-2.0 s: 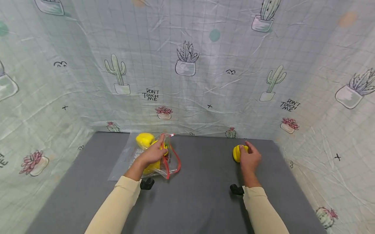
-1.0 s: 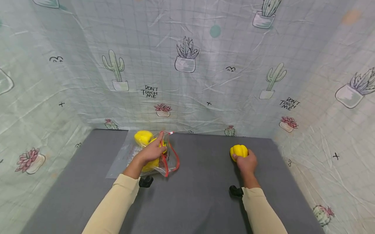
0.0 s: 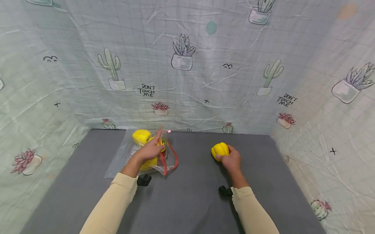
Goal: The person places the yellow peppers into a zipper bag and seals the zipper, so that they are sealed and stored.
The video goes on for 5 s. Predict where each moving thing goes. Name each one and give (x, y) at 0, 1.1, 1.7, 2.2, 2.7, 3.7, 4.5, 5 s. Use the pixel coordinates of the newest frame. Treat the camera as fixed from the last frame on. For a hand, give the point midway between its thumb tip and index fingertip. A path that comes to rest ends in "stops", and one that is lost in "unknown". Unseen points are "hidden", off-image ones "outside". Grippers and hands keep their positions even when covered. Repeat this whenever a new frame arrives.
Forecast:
yellow bell pepper: (220, 151) (202, 154) (195, 153) (188, 155) (182, 156) (169, 160) (167, 161) (165, 161)
right hand: (222, 151) (202, 153) (195, 153) (188, 155) (181, 156) (168, 160) stops

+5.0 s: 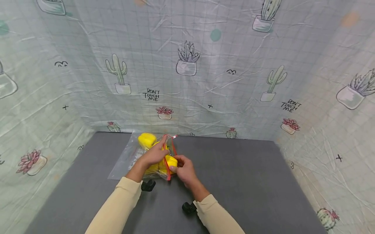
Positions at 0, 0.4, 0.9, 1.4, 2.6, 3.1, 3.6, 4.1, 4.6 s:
yellow bell pepper: (169, 164) (167, 165) (163, 167) (161, 167) (153, 169) stops
yellow bell pepper: (151, 168) (150, 167) (142, 163) (140, 162) (131, 161) stops
right hand: (170, 163) (169, 164) (167, 165) (169, 169) (163, 174) (172, 158) (179, 141) stops

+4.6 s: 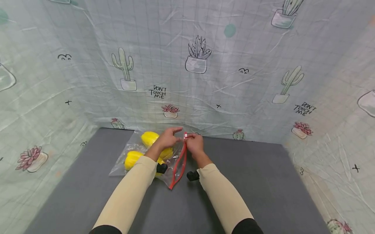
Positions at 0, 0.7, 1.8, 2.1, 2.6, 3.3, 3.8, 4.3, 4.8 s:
right hand: (184, 138) (181, 139) (180, 136) (180, 137) (180, 139) (180, 141) (180, 143) (180, 145) (180, 147)

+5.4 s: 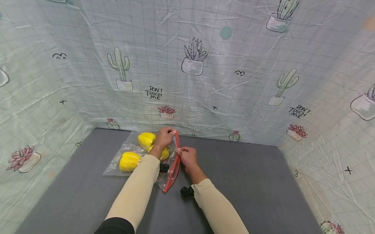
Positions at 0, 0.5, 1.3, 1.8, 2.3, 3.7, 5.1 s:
right hand: (176, 151) (175, 153) (175, 156) (175, 159) (173, 161) (171, 170) (169, 181)

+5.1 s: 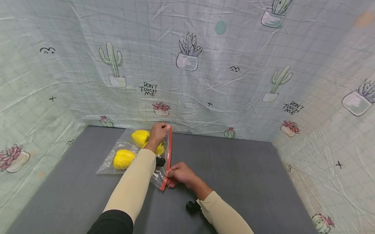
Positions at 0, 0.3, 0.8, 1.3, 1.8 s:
right hand: (164, 179) (166, 181) (167, 184) (166, 190) unknown

